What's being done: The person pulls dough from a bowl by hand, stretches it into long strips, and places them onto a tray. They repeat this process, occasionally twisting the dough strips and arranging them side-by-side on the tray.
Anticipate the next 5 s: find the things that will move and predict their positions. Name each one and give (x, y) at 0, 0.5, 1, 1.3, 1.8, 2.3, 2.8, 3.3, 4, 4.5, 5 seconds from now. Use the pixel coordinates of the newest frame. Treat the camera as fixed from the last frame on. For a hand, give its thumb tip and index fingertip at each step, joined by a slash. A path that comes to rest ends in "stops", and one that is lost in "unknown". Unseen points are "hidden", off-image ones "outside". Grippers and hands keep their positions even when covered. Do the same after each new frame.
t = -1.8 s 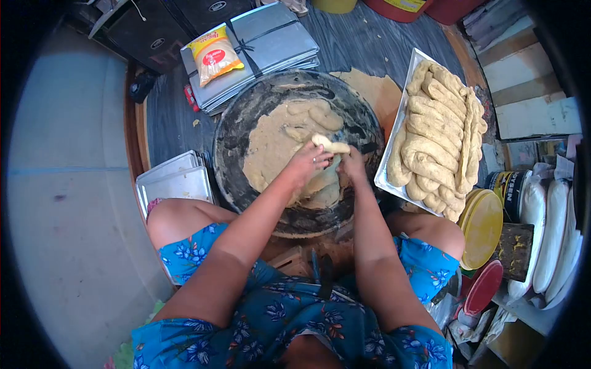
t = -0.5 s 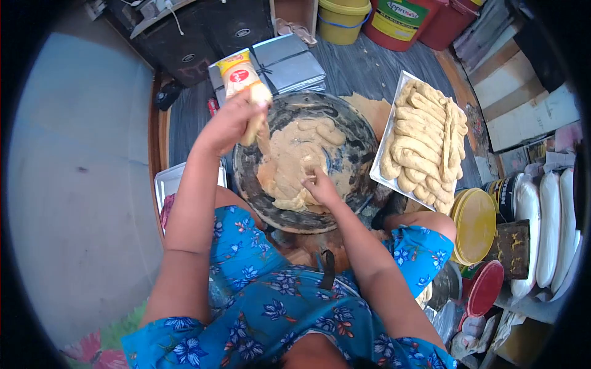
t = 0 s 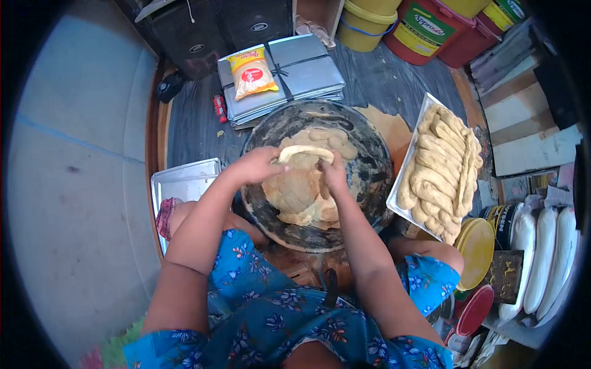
dough strip: (306, 150) (303, 155) (292, 155) (294, 148) (304, 145) (306, 157) (294, 159) (382, 162) (449, 149) (447, 150) (454, 146)
left hand: (285, 173)/(282, 156) (268, 155)/(265, 137) (268, 152)/(268, 136) (270, 150)/(271, 136) (266, 156)/(269, 140) (275, 157)/(277, 140) (296, 175)/(296, 140) (325, 209)/(318, 214) (462, 133)/(459, 136) (468, 138)/(459, 130) (471, 147)/(464, 134)
right hand: (314, 164)/(317, 152) (314, 170)/(332, 164) (292, 142)/(298, 136) (267, 186)/(265, 178) (289, 164)/(285, 156) (307, 173)/(308, 170) (292, 177)/(289, 149) (471, 184)/(470, 142) (465, 191)/(466, 175) (464, 187)/(463, 178) (470, 181)/(471, 168)

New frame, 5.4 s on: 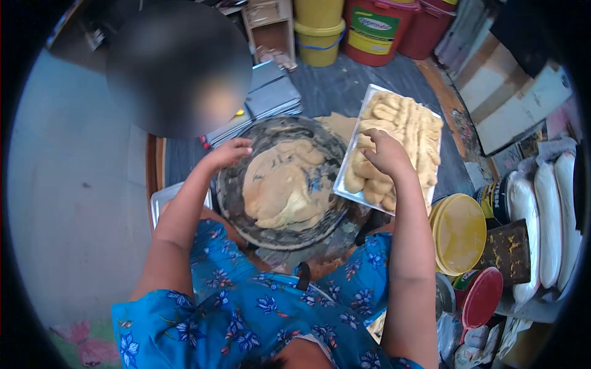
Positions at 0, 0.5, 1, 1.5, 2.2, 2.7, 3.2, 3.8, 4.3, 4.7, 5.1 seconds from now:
long dough strip: hidden hidden hidden hidden (278, 168) (307, 156) (285, 162) (308, 163) (326, 175) (315, 185) (313, 191)
large lump of dough: (286, 198) (286, 198) (293, 205) (299, 210) (285, 199) (296, 202) (280, 198) (301, 213) (301, 211) (290, 204) (284, 205)
left hand: (251, 151)/(252, 144) (254, 196)/(254, 193) (273, 177)/(269, 171) (285, 182)/(281, 176) (275, 159)/(272, 162) (324, 144)/(321, 146) (275, 140)/(281, 142) (296, 184)/(297, 170) (285, 174)/(283, 171) (298, 213)/(299, 206) (282, 220)/(284, 209)
right hand: (365, 152)/(368, 136) (306, 217)/(303, 197) (311, 210)/(308, 199) (311, 213)/(307, 200) (310, 216)/(309, 204) (308, 210)/(304, 198) (289, 175)/(293, 169) (300, 156)/(300, 156) (316, 189)/(321, 188) (299, 219)/(309, 218) (303, 213)/(308, 211)

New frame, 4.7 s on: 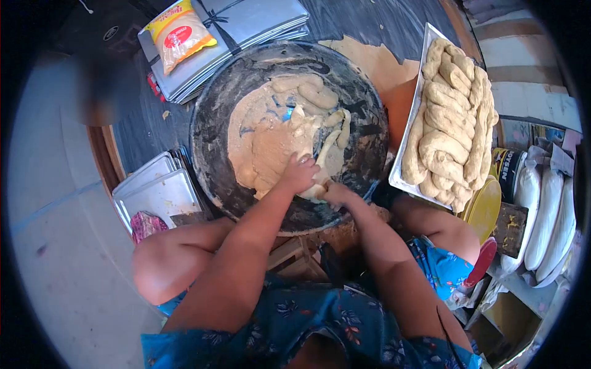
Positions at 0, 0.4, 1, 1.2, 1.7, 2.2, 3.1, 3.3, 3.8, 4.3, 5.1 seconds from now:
long dough strip: (332, 140) (328, 145) (342, 159) (340, 159) (330, 176) (323, 159) (283, 157) (288, 155) (285, 157) (293, 163) (282, 171)
large lump of dough: (291, 157) (283, 158) (286, 157) (284, 154) (285, 159) (301, 179) (291, 174) (294, 172) (291, 174) (295, 173) (282, 177)
left hand: (315, 183)/(314, 172) (294, 195)/(296, 179) (315, 210)/(317, 197) (290, 214)/(297, 207) (277, 218)/(284, 213) (311, 193)/(312, 164) (262, 169)/(246, 158) (290, 168)/(278, 147) (288, 165)/(270, 149) (283, 173)/(283, 174) (260, 183)/(258, 184)
right hand: (317, 191)/(326, 183) (317, 176)/(322, 171) (350, 164)/(352, 162) (351, 160)/(355, 157) (315, 207)/(312, 195) (333, 164)/(333, 156) (297, 163)/(310, 138) (296, 167)/(307, 143) (296, 185)/(296, 160) (319, 200)/(321, 193) (302, 199)/(299, 178)

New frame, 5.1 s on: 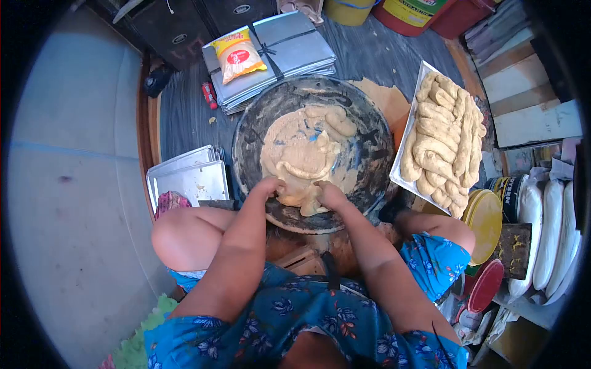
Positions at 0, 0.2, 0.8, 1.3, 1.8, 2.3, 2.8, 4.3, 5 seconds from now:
long dough strip: (305, 174) (295, 169) (298, 126) (409, 151) (462, 148) (465, 119) (456, 115) (444, 105) (454, 116)
large lump of dough: (302, 192) (305, 189) (315, 180) stops
left hand: (285, 183)/(282, 186) (293, 161)/(296, 164) outside (474, 109)/(455, 92) (541, 119)/(528, 111) (498, 64)/(494, 63) (478, 78)/(476, 72) (461, 78)/(463, 76) (469, 118)/(455, 105)
right hand: (318, 199)/(318, 183) (298, 187)/(305, 157) (370, 186)/(365, 179) (470, 146)/(471, 137) (467, 152)/(461, 135) (455, 174)/(449, 162) (463, 172)/(456, 160) (451, 136)/(448, 129) (463, 146)/(459, 136)

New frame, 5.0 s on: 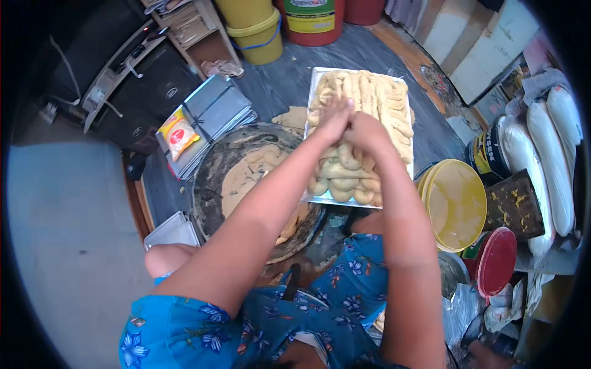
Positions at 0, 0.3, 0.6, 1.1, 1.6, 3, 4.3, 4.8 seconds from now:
long dough strip: (350, 106) (338, 116) stops
large lump of dough: (292, 222) (292, 222) (292, 222) (251, 216) (256, 213) (257, 212) (260, 205) (267, 211)
left hand: (351, 101)/(342, 95) (328, 170)/(326, 146) (215, 208)/(214, 199) (206, 216)/(202, 206) (203, 192)/(202, 180) (197, 195)/(198, 184) (281, 209)/(287, 206) (269, 192)/(271, 187)
right hand: (351, 134)/(349, 126) (342, 119)/(350, 92) (310, 142)/(315, 112) (268, 246)/(263, 232) (268, 245)/(263, 239) (274, 214)/(271, 205) (282, 225)/(277, 221) (285, 219)/(280, 212)

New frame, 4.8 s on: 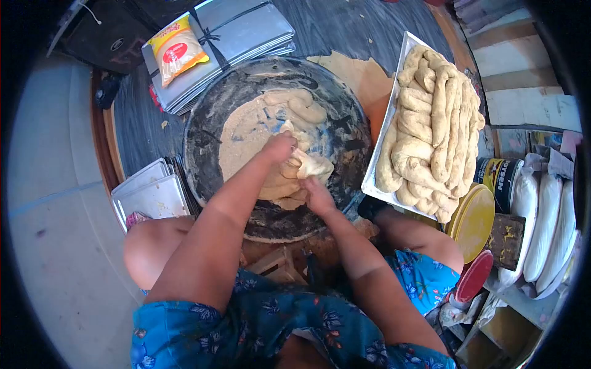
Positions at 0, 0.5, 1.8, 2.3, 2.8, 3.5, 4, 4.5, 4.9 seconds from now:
short dough strip: (312, 165) (305, 163) (302, 157) (297, 95) (287, 106) stops
large lump of dough: (284, 175) (288, 178) (295, 176) (290, 170) (280, 168) (291, 166) (301, 184) (278, 162) (276, 159)
left hand: (292, 151)/(295, 146) (297, 162)/(306, 155) (279, 176)/(276, 160) (281, 118)/(281, 98) (256, 156)/(241, 147) (275, 178)/(268, 173) (286, 186)/(291, 179) (247, 181)/(235, 177) (273, 181)/(268, 175)
right hand: (308, 192)/(304, 181) (307, 174)/(308, 159) (327, 147)/(331, 143) (310, 152)/(314, 152) (312, 154)/(319, 140) (296, 198)/(298, 187) (322, 180)/(307, 174) (305, 191)/(306, 184) (291, 175)/(292, 168)

